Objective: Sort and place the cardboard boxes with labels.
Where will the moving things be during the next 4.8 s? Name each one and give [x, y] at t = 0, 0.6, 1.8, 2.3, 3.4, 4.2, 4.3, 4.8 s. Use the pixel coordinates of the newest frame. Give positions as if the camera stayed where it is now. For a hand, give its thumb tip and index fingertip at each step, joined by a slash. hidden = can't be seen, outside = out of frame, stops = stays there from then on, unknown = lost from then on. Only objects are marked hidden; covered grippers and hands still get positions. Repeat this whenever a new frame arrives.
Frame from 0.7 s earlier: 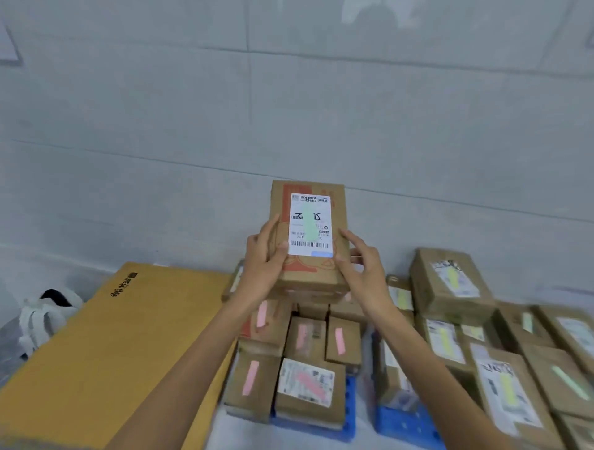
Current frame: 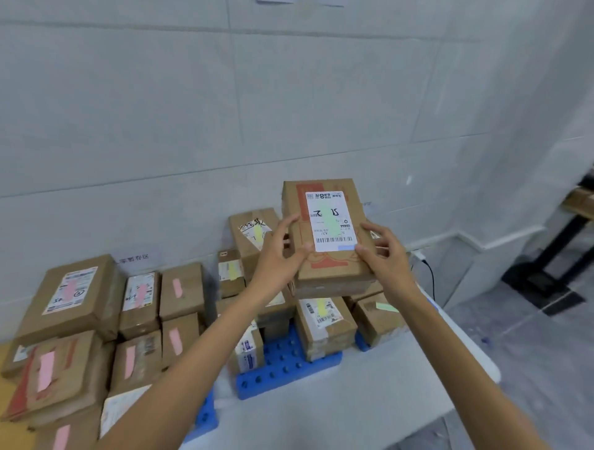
cardboard box with red print, white label and green tape: [327, 235] [435, 261] [421, 282] hidden hidden hidden hidden hidden
small flat cardboard box with blue-and-white label and green tape: [20, 357] [20, 357] [20, 357] [20, 357] [34, 336] [15, 392] [15, 397] outside
left hand: [312, 241]/[301, 212] [445, 264]/[426, 245] [378, 279]/[366, 265] [63, 449]/[78, 441] outside outside outside outside
right hand: [356, 243]/[361, 224] [476, 257]/[472, 244] [402, 264]/[398, 253] [164, 402]/[168, 412] outside outside outside outside

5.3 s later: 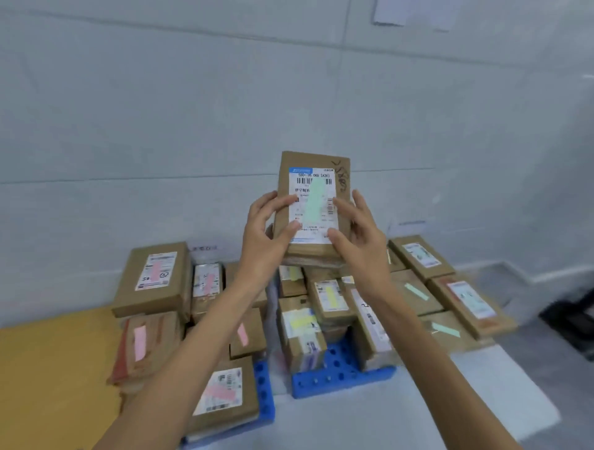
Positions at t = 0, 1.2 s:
small flat cardboard box with blue-and-white label and green tape: [314, 208] [406, 250]
left hand: [298, 223]/[297, 198] [403, 254]/[393, 242]
right hand: [330, 232]/[333, 201] [422, 255]/[411, 246]

